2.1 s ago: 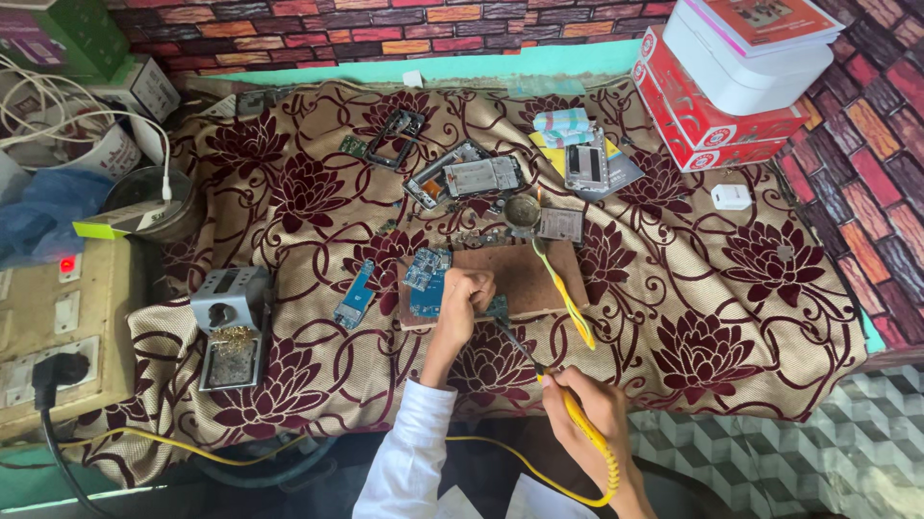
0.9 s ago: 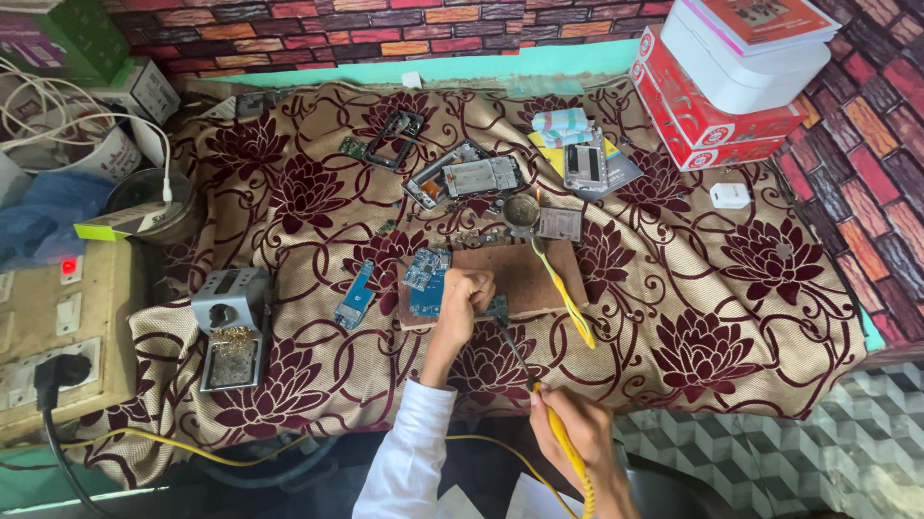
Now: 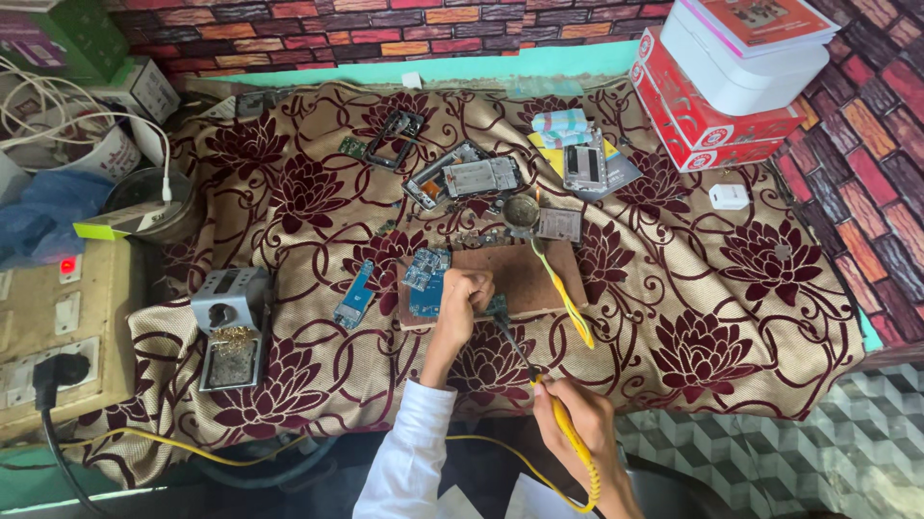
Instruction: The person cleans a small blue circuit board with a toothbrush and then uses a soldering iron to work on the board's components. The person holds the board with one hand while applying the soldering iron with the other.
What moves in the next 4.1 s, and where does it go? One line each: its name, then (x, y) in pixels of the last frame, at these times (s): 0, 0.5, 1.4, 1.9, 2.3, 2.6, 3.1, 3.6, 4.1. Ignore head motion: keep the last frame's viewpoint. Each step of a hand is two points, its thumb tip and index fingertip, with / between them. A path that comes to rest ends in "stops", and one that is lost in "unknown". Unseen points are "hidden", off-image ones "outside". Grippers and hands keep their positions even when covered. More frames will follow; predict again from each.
yellow-handled soldering iron: (547, 394) (542, 399) (538, 401) (536, 397) (552, 409) (543, 404) (540, 406) (531, 399) (528, 402)
right hand: (538, 388)/(544, 393) (534, 394)/(540, 398) (530, 398)/(537, 406) (527, 394)/(534, 402) (551, 406)/(558, 410) (540, 404)/(549, 406) (537, 406)/(544, 407) (529, 393)/(534, 406) (523, 397)/(529, 410)

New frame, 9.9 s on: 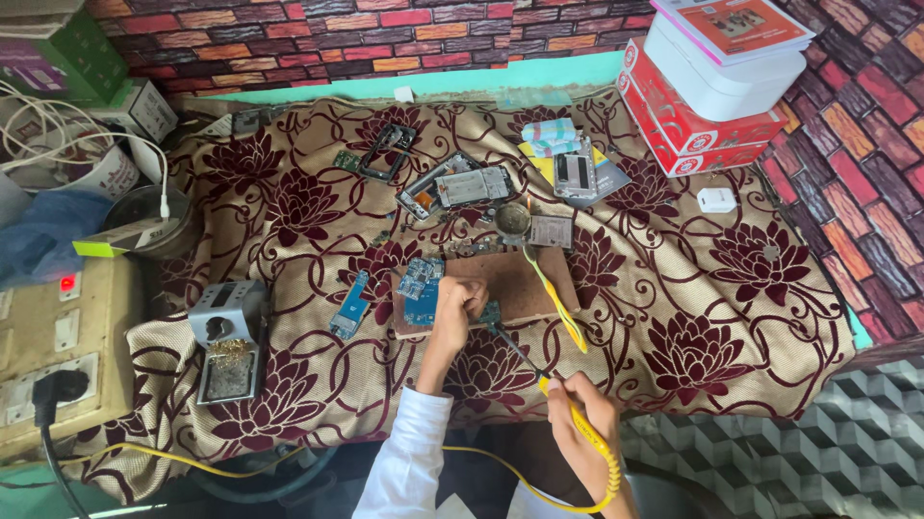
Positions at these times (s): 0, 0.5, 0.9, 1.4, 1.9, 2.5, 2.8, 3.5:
yellow-handled soldering iron: (554, 394) (543, 400) (553, 400) (546, 396) (535, 403) stops
right hand: (552, 384)/(562, 404) (535, 397)/(541, 402) (550, 393)/(559, 409) (542, 384)/(554, 404) (529, 394)/(537, 411) (528, 404)/(531, 414) (526, 395)/(534, 410) (531, 396)/(540, 413)

